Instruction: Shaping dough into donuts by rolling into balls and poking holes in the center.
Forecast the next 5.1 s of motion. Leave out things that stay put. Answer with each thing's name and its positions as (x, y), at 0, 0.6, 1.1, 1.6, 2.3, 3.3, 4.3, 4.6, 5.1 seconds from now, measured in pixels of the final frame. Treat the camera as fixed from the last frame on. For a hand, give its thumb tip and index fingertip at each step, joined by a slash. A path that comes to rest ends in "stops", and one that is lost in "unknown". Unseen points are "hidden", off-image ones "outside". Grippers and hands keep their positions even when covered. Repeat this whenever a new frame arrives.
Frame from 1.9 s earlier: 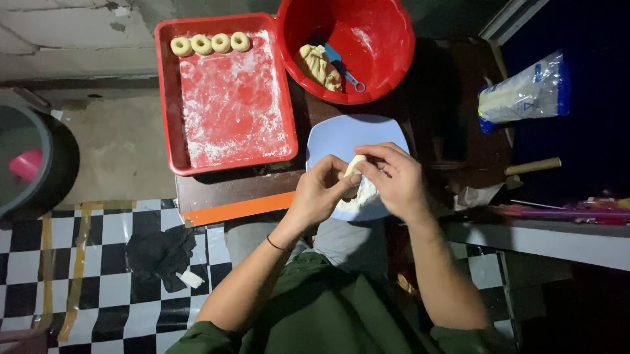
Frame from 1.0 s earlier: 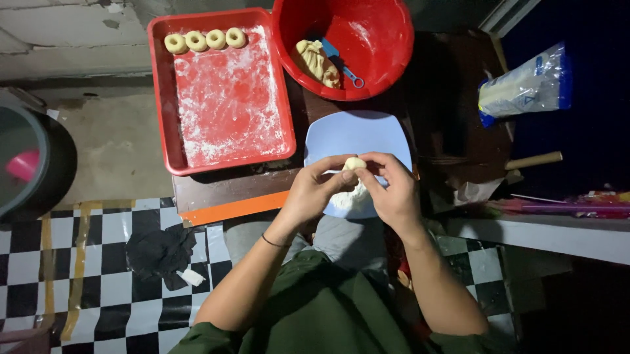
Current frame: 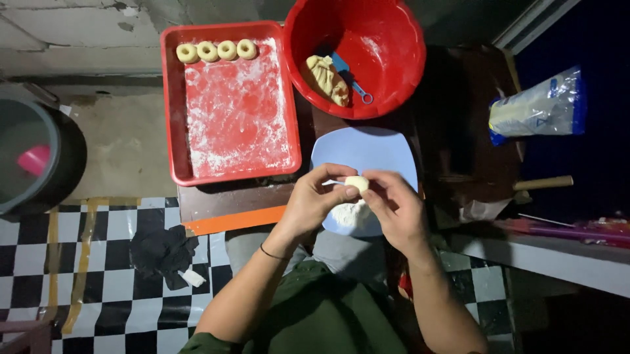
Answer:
small piece of pale dough: (356, 184) (366, 180) (363, 179) (363, 181) (363, 170) (382, 153) (373, 172) (370, 174) (368, 171)
left hand: (357, 191)/(353, 173) (365, 190)/(360, 167) (358, 180)/(353, 168) (356, 183)/(352, 171) (360, 175)/(352, 162) (376, 166)/(380, 163) (372, 174)/(375, 159) (374, 179)/(371, 164) (373, 175)/(369, 163)
right hand: (361, 191)/(362, 179) (375, 186)/(377, 174) (369, 187)/(373, 175) (374, 187)/(378, 179) (371, 179)/(378, 171) (391, 164)/(394, 162) (383, 179)/(386, 171) (381, 178)/(382, 173) (375, 179)/(377, 171)

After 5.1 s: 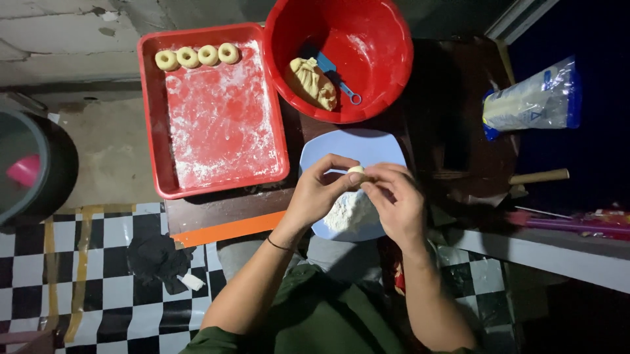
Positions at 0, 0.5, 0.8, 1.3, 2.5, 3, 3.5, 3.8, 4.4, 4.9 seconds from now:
small piece of pale dough: (356, 172) (356, 176) (356, 176) (362, 175) (355, 184) (362, 186) (354, 175) (349, 181) (346, 185) (344, 188)
left hand: (361, 176)/(358, 164) (356, 170)/(354, 164) (354, 171)/(355, 166) (362, 185)/(360, 168) (362, 196)/(357, 175) (367, 192)/(367, 173) (351, 180)/(352, 164) (352, 183)/(358, 163) (364, 181)/(382, 158) (332, 153)/(361, 133)
right hand: (364, 180)/(365, 172) (363, 176)/(363, 178) (363, 181)/(364, 177) (374, 179)/(376, 173) (368, 184)/(367, 179) (372, 185)/(378, 166) (370, 189)/(371, 162) (362, 194)/(366, 159) (356, 174)/(359, 133) (319, 200)/(339, 140)

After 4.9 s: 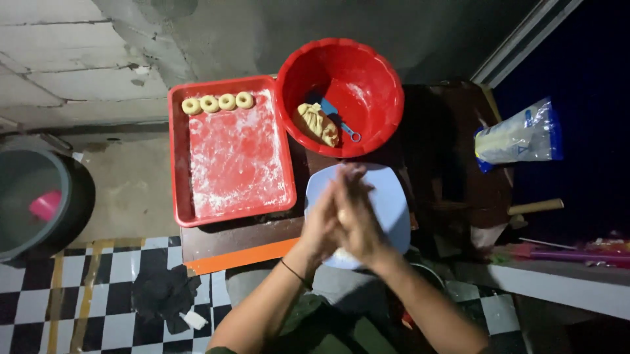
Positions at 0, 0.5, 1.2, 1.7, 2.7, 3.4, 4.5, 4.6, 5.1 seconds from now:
small piece of pale dough: (343, 215) hidden hidden hidden hidden (345, 203) (341, 226) (348, 230) (351, 229)
left hand: (331, 184)/(358, 166) (329, 180)/(358, 170) (349, 208)/(373, 210) (326, 182)/(360, 171) (367, 221)/(384, 217) (325, 188)/(358, 179) (323, 172)/(368, 178) (333, 172)/(377, 176) (329, 185)/(373, 173)
right hand: (320, 225)/(338, 172) (304, 248)/(318, 190) (343, 200)/(355, 154) (324, 235)/(328, 194) (336, 208)/(349, 162) (341, 214)/(347, 192) (334, 223)/(334, 203) (352, 215)/(353, 182) (347, 231)/(345, 212)

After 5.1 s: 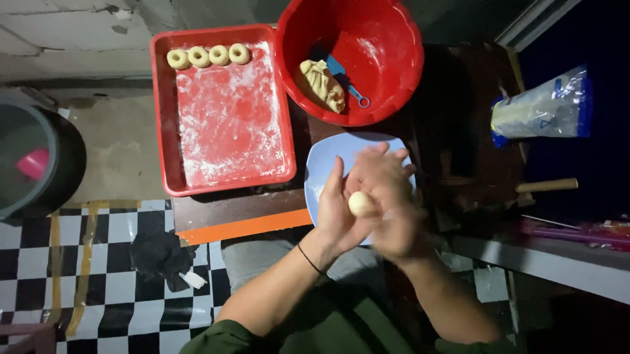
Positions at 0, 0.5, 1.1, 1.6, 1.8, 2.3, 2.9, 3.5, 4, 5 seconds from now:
small piece of pale dough: (360, 204) (368, 201) (349, 210) (347, 204) (364, 203) (361, 206) (358, 202) (356, 199) (359, 202) (365, 210)
left hand: (336, 154)/(386, 142) (341, 169)/(385, 168) (350, 138)/(369, 148) (335, 142)/(348, 118) (364, 146)/(368, 130) (359, 151)/(361, 119) (386, 169)/(362, 124) (353, 147)/(350, 116) (353, 154)/(351, 124) (356, 162)/(350, 119)
right hand: (357, 208)/(355, 186) (348, 205)/(356, 140) (381, 238)/(379, 152) (370, 236)/(371, 151) (403, 204)/(393, 126) (396, 234)/(397, 140) (402, 219)/(400, 139) (390, 218)/(384, 139) (376, 200)/(372, 139) (409, 230)/(396, 137)

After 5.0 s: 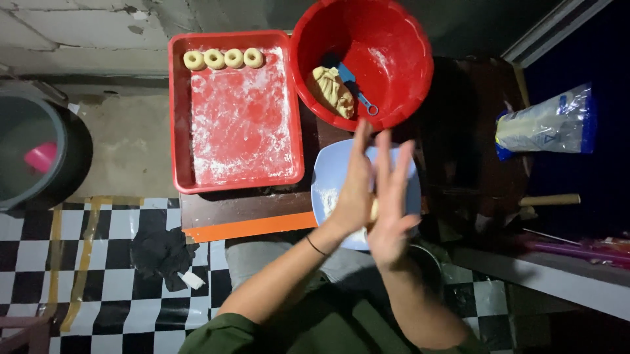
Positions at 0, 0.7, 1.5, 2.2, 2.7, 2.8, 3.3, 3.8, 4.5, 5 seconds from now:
small piece of pale dough: (374, 209) (378, 206) (369, 203) (361, 201) (365, 201) (366, 201) (369, 200) (367, 206) (370, 199) (374, 202)
left hand: (368, 162)/(363, 121) (370, 158)/(367, 133) (350, 130)/(364, 117) (352, 143)/(355, 115) (350, 139)/(354, 111) (366, 161)/(362, 128) (360, 152)/(363, 126) (358, 147)/(363, 113) (369, 160)/(361, 118) (349, 149)/(347, 113)
right hand: (418, 229)/(408, 140) (428, 220)/(415, 131) (366, 224)/(368, 146) (397, 227)/(388, 141) (377, 213)/(375, 145) (392, 207)/(387, 130) (410, 219)/(403, 128) (403, 244)/(400, 147) (416, 191)/(387, 148) (381, 228)/(377, 147)

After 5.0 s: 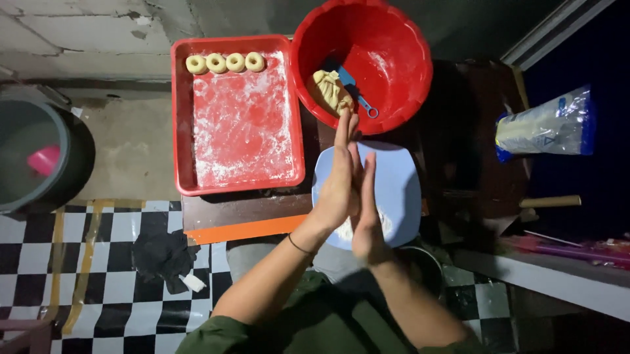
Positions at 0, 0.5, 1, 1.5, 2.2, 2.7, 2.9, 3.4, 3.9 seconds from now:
small piece of pale dough: (373, 203) (377, 206) (367, 210) hidden hidden (359, 210) hidden hidden hidden
left hand: (348, 150)/(346, 114) (375, 174)/(362, 129) (362, 159)/(361, 128) (352, 168)/(354, 128) (347, 162)/(359, 132) (377, 154)/(393, 162) (364, 166)/(374, 150) (364, 169)/(371, 155) (350, 164)/(368, 145)
right hand: (380, 228)/(376, 148) (416, 221)/(404, 130) (390, 237)/(391, 144) (355, 226)/(361, 162) (338, 227)/(345, 167) (351, 214)/(359, 150) (353, 204)/(361, 149) (356, 216)/(363, 147) (336, 205)/(348, 153)

